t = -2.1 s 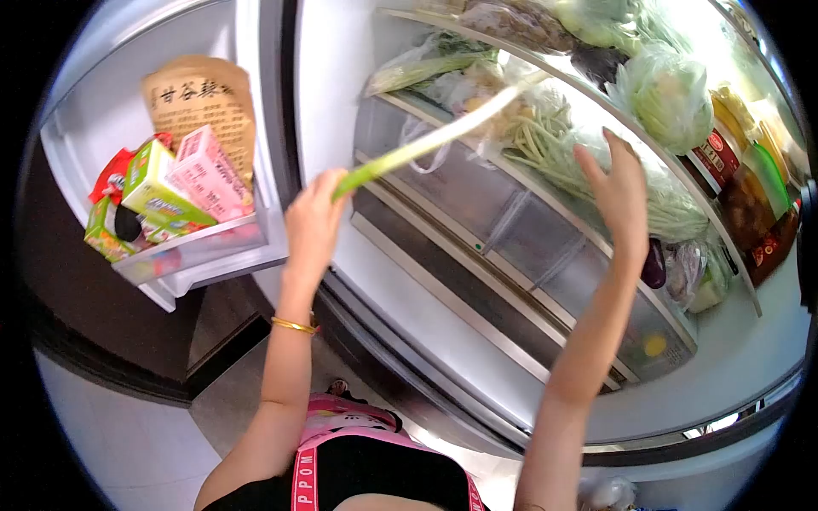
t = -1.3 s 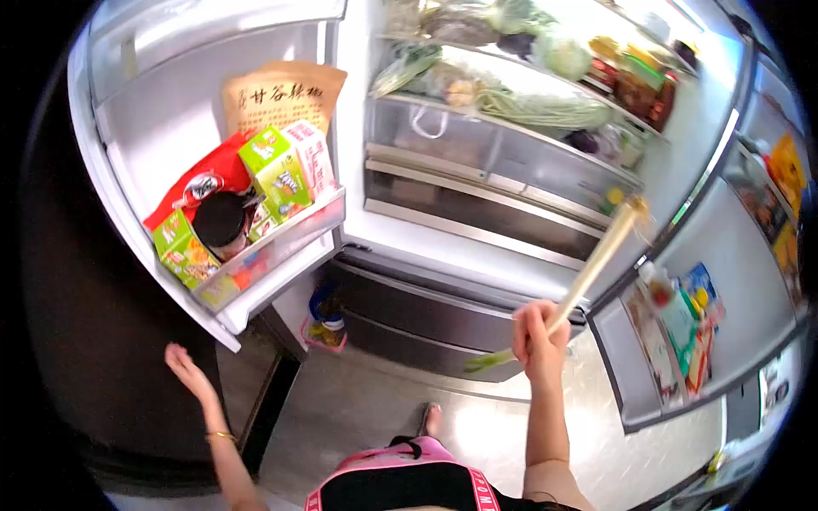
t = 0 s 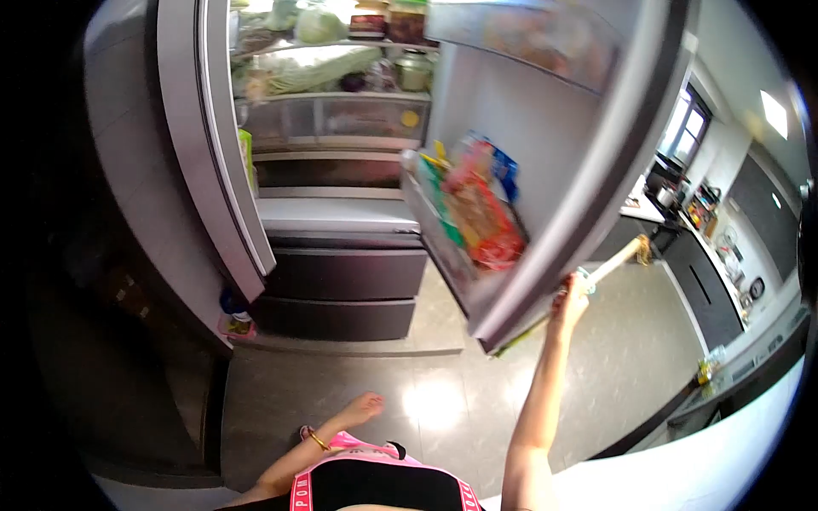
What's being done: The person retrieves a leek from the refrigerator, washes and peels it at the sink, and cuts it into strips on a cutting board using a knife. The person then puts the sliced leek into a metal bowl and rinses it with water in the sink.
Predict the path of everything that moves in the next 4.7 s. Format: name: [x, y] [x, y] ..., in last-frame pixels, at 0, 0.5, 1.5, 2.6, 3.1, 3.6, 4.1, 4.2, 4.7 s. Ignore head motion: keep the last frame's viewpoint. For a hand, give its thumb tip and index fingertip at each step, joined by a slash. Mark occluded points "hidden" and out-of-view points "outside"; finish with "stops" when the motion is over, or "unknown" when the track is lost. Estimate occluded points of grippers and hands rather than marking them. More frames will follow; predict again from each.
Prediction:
long white and green leek: [575, 291] [559, 300] [626, 224] [646, 213] [633, 206] [633, 206] [632, 208] stops
right refrigerator door: [550, 166] [413, 216] [413, 216] [413, 216] [413, 216] [413, 216] hidden hidden hidden
leek root end: [642, 247] [603, 247] [641, 216] [647, 206] [630, 195] [625, 194] stops
green leek leaf tips: [501, 349] [529, 341] hidden hidden hidden hidden [646, 215] stops
left hand: [376, 404]/[376, 398] [488, 373]/[490, 377] [627, 225]/[626, 227] [647, 212]/[647, 213] [633, 203]/[633, 205] [632, 203]/[631, 205] stops
right hand: [578, 273]/[567, 281] [545, 291]/[528, 294] [621, 250]/[620, 246] [674, 246]/[673, 248] [645, 208]/[644, 208] [632, 199]/[630, 196] [639, 195]/[639, 195] stops

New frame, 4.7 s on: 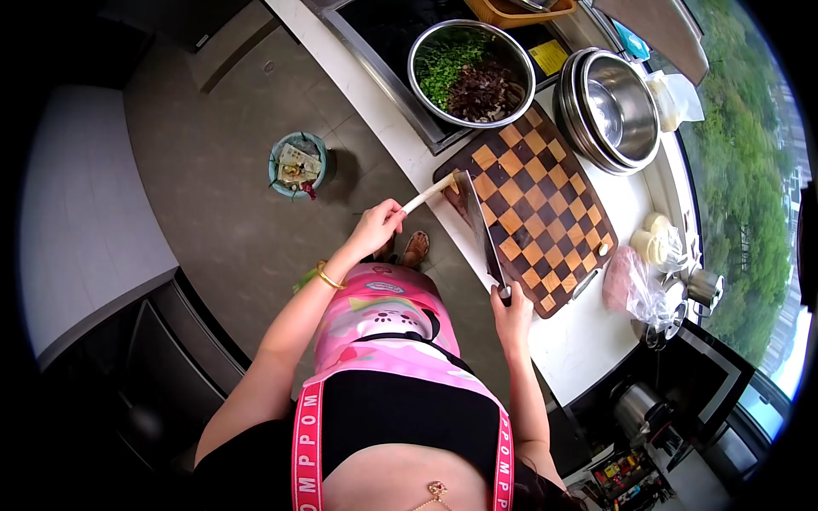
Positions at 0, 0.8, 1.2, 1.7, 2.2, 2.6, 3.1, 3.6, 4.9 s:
long white and green leek: [378, 230] [335, 229] [253, 254] [154, 303] [119, 262] [212, 235] [405, 201] [402, 205] [269, 230]
cleaver with black handle: [481, 230] [557, 219] [559, 219] [559, 219] [559, 219] [559, 219] [565, 210] [508, 222] [563, 230]
green leek leaf tips: [305, 280] [277, 307] [260, 323] [197, 327] [167, 271] [323, 238] [525, 198] [501, 168] [494, 166]
left hand: [403, 213]/[400, 217] [359, 209]/[366, 214] [251, 244]/[263, 238] [137, 294]/[142, 280] [93, 247]/[96, 245] [163, 208]/[170, 205] [354, 177]/[375, 181] [371, 201]/[381, 203] [237, 243]/[249, 241]
right hand: [495, 288]/[507, 296] [554, 267]/[565, 267] [540, 244]/[561, 236] [333, 191]/[330, 182] [289, 210]/[292, 197] [506, 259]/[525, 258] [563, 256]/[578, 249] [524, 265]/[528, 274] [554, 265]/[578, 258]

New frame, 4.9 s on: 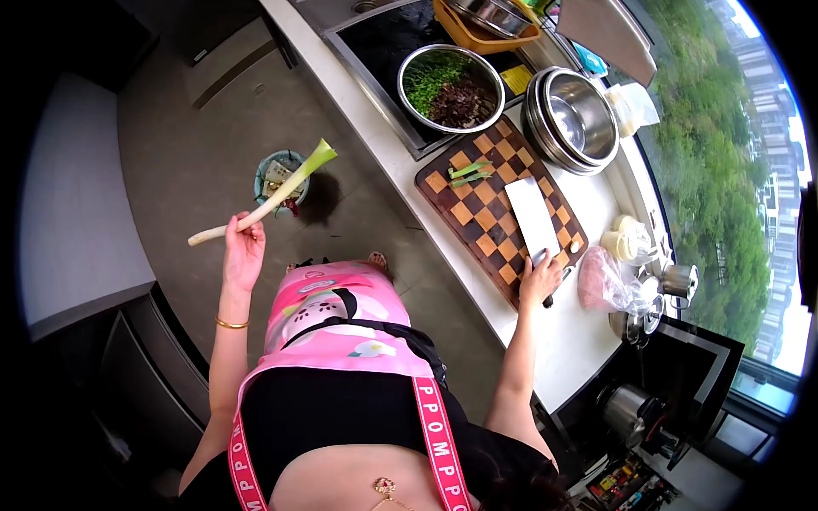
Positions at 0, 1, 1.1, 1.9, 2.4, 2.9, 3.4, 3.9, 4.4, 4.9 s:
long white and green leek: [266, 208] [126, 240] [117, 232] [117, 65] outside outside outside outside outside outside
green leek leaf tips: [469, 172] [269, 173] [262, 173] hidden hidden hidden hidden hidden hidden hidden
left hand: [234, 217]/[245, 216] [114, 258]/[119, 253] [105, 248]/[108, 244] [111, 74]/[119, 69] outside outside outside outside outside outside
right hand: [529, 261]/[551, 251] [248, 178]/[247, 169] [243, 175]/[244, 167] [132, 44]/[133, 43] outside outside outside outside outside outside

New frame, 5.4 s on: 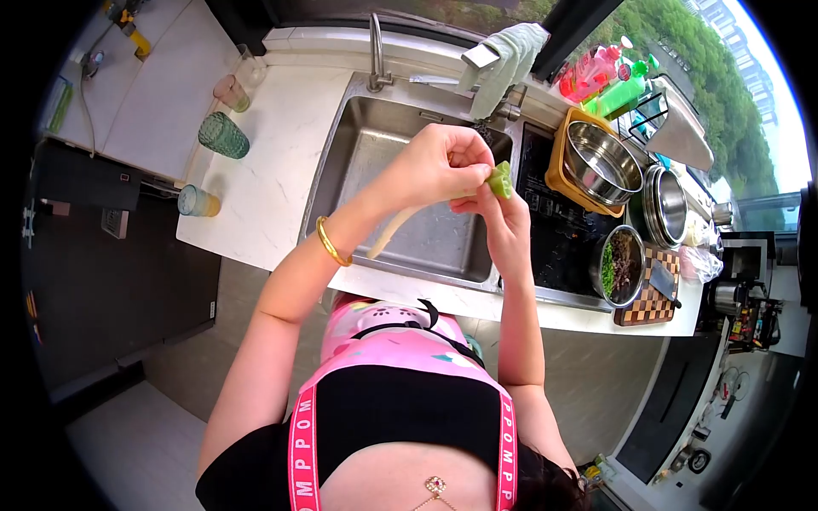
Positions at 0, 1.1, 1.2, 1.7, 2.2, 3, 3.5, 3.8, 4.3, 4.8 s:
long white and green leek: [450, 192] [484, 168] [490, 167] [486, 171] [409, 203] [497, 195] [611, 286] [639, 321] [649, 319] [531, 215]
strip of leek outer skin: hidden hidden hidden hidden hidden [372, 134] [474, 318] [500, 398] [499, 375] hidden
left hand: [486, 172]/[486, 173] [491, 176]/[497, 154] [490, 173]/[497, 155] [475, 163]/[481, 157] [476, 154]/[468, 148] [344, 133]/[348, 132] [489, 318]/[495, 318] [497, 399]/[512, 398] [490, 410]/[498, 412] [476, 203]/[482, 190]
right hand: [476, 188]/[466, 184] [513, 170]/[498, 151] [505, 172]/[500, 150] [485, 177]/[485, 157] [492, 149]/[482, 155] [593, 231]/[571, 217] [663, 307]/[651, 290] [666, 351]/[662, 335] [679, 346]/[670, 331] [621, 258]/[611, 245]

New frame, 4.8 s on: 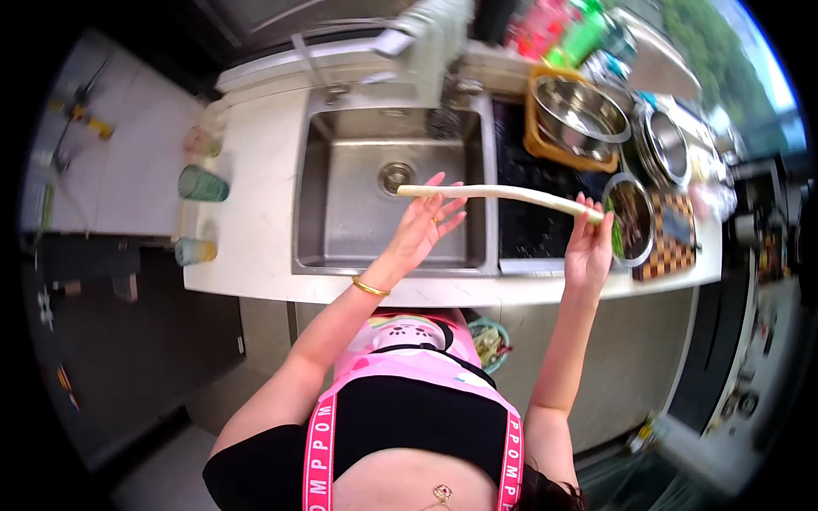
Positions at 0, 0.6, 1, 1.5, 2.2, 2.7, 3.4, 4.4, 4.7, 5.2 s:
long white and green leek: [504, 192] [375, 162] [403, 140] [403, 126] [426, 145] [432, 142] [426, 146] [417, 143] [415, 142] [405, 127]
left hand: [435, 194]/[445, 177] [361, 151]/[361, 145] [405, 128]/[412, 125] [397, 114]/[403, 115] [394, 120]/[395, 117] [388, 116]/[393, 122] [389, 121]/[391, 125] [342, 96]/[343, 96] [370, 111]/[369, 120] [391, 110]/[391, 103]
right hand: [614, 217]/[599, 205] [459, 149]/[461, 137] [490, 88]/[483, 72] [399, 137]/[395, 150] [407, 140]/[412, 132] [414, 138]/[413, 117] [409, 134]/[408, 119] [403, 136]/[407, 129] [405, 139]/[403, 133] [404, 129]/[391, 131]

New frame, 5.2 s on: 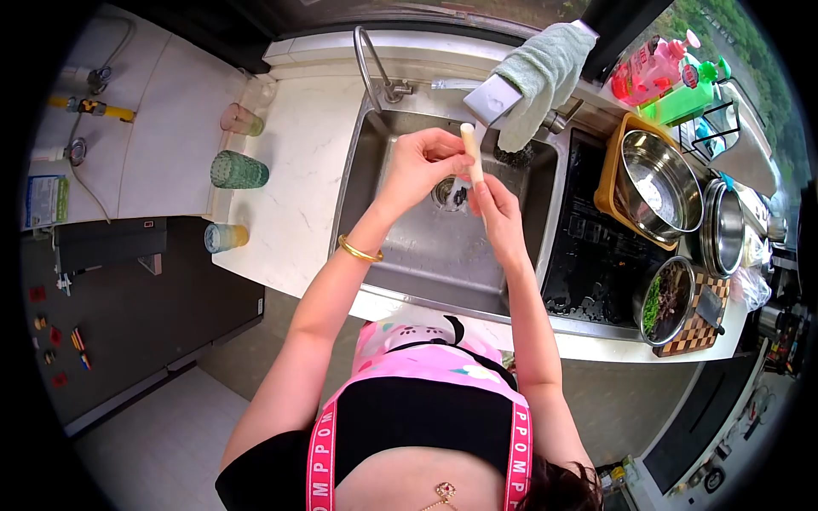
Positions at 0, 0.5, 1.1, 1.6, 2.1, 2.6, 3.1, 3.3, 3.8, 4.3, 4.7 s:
long white and green leek: [478, 183] [493, 194] [491, 195] [487, 195] [481, 172] [448, 140] [430, 129] [426, 136] [459, 149] [466, 162] [471, 159]
left hand: [467, 160]/[468, 149] [457, 155]/[460, 152] [450, 148]/[458, 141] [443, 136]/[449, 132] [484, 141]/[486, 134] [376, 63]/[404, 78] [357, 113]/[379, 114] [347, 123]/[372, 124] [463, 148]/[462, 139] [466, 169]/[470, 170] [463, 166]/[469, 168]
right hand: [477, 185]/[461, 180] [482, 187]/[486, 174] [479, 190]/[483, 175] [488, 186]/[478, 180] [487, 168]/[469, 170] [477, 186]/[478, 202] [499, 170]/[487, 162] [496, 171]/[484, 166] [477, 164]/[464, 172] [480, 174]/[478, 173] [485, 175]/[483, 172]

